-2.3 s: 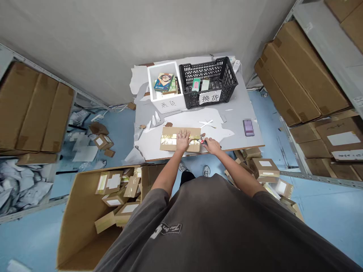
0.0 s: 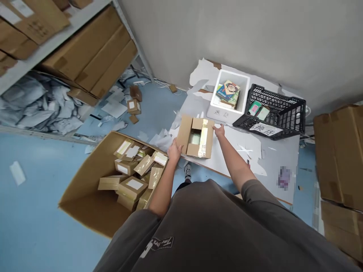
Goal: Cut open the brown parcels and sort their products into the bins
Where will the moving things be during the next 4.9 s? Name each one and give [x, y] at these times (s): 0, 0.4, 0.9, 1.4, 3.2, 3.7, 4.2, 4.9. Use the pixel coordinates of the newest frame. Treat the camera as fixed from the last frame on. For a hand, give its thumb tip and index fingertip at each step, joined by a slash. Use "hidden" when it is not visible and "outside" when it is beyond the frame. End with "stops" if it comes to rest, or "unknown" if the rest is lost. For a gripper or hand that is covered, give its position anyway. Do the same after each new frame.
larger brown cardboard parcel: [196, 138] [193, 138] [196, 137] [197, 143] [200, 139] [186, 138] stops
light green book: [195, 139] [195, 139] [195, 139] [195, 139] hidden [213, 143] [224, 157] [223, 156]
translucent white wrapping sheet: hidden hidden hidden hidden hidden [192, 131] [225, 149] [250, 160]
left hand: [182, 145]/[177, 139] [195, 146]/[194, 145] [194, 144]/[194, 149] [193, 164]/[193, 154] [194, 160]/[192, 159] [181, 156]/[180, 155] [177, 158]/[179, 151] [219, 161]/[216, 150]
right hand: [212, 124]/[220, 123] [201, 140]/[209, 127] [206, 142]/[215, 131] [214, 146]/[227, 140] unknown

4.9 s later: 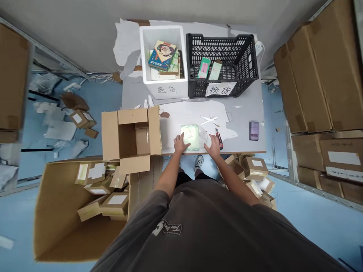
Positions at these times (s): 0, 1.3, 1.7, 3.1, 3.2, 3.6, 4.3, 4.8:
light green book: [190, 138] [191, 139] [190, 137] [187, 126] [186, 127] [187, 123] [180, 124] [183, 118]
translucent white wrapping sheet: [201, 137] [191, 139] stops
left hand: [189, 144]/[182, 134] [187, 140]/[183, 136] [185, 136]/[186, 134] [175, 154]/[167, 122] [174, 152]/[168, 121] [178, 137]/[172, 119] [165, 140]/[162, 115] [176, 134]/[170, 117]
right hand: [204, 145]/[208, 134] [195, 141]/[199, 138] [195, 141]/[199, 136] [195, 142]/[196, 126] [197, 141]/[198, 125] [194, 137]/[198, 120] [193, 140]/[194, 122] [188, 138]/[194, 120]

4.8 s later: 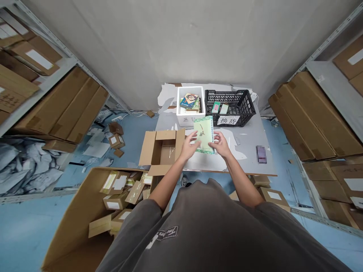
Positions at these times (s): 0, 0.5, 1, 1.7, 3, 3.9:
light green book: [203, 134] [190, 127] [195, 116] [189, 102] stops
translucent white wrapping sheet: [204, 160] [204, 160] [204, 160] [204, 160] [206, 157] [170, 148]
left hand: [200, 140]/[197, 130] [186, 132]/[177, 117] [182, 116]/[182, 105] [171, 92]/[169, 91] [196, 162]/[195, 157] [157, 166]/[157, 156]
right hand: [208, 144]/[212, 133] [192, 139]/[196, 125] [197, 115]/[200, 111] [198, 95]/[200, 91] [218, 165]/[219, 160] [164, 156]/[163, 147]

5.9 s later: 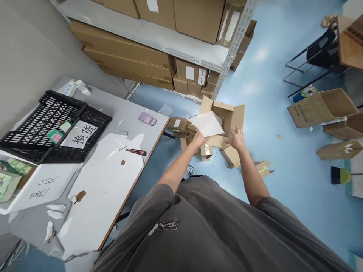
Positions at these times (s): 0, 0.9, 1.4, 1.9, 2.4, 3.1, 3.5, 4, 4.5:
small taped brown parcel: outside outside outside outside [148, 244] outside outside [93, 206] [103, 190]
left hand: [208, 139]/[211, 132] [111, 234]/[95, 235] outside outside [156, 237]/[151, 253] outside outside [92, 227]/[63, 224] [115, 201]/[98, 197]
right hand: [223, 139]/[228, 134] [125, 181]/[107, 174] outside outside [151, 241]/[147, 253] outside outside [104, 200]/[73, 206] [109, 196]/[104, 183]

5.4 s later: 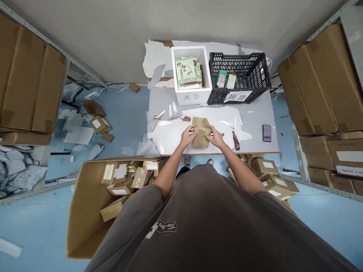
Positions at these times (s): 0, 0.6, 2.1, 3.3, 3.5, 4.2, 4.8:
red and black utility knife: [236, 141] [236, 141] [236, 141] [236, 141] [236, 141] [236, 139] [229, 126]
left hand: [196, 131]/[195, 123] [195, 141]/[198, 127] [198, 133]/[195, 124] [196, 129]/[193, 121] [198, 138]/[194, 125] [201, 143]/[191, 124] [207, 144]/[195, 126]
right hand: [206, 135]/[206, 124] [208, 139]/[206, 127] [209, 130]/[210, 120] [205, 125]/[204, 116] [207, 129]/[207, 119] [237, 141]/[240, 135] [226, 129]/[226, 124]

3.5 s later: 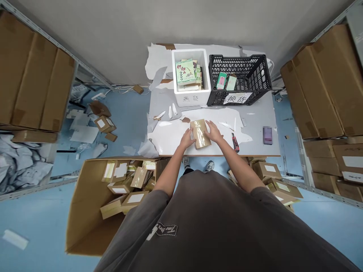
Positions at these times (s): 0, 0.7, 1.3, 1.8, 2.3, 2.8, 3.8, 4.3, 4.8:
red and black utility knife: [235, 143] [235, 142] [229, 129] [199, 128] [202, 131] [220, 149] [218, 135] [223, 145] [222, 150]
left hand: [197, 140]/[193, 127] [200, 145]/[190, 126] [205, 146]/[194, 127] [207, 143]/[199, 129] [205, 144]/[199, 129] [206, 144]/[199, 129] [205, 148]/[206, 140] stops
right hand: [205, 131]/[205, 121] [236, 143]/[240, 138] [225, 131]/[225, 126] [200, 130]/[201, 127] [203, 138]/[204, 132] [221, 151]/[220, 149] [215, 137]/[215, 135] [218, 143]/[219, 146] [218, 149]/[219, 152]

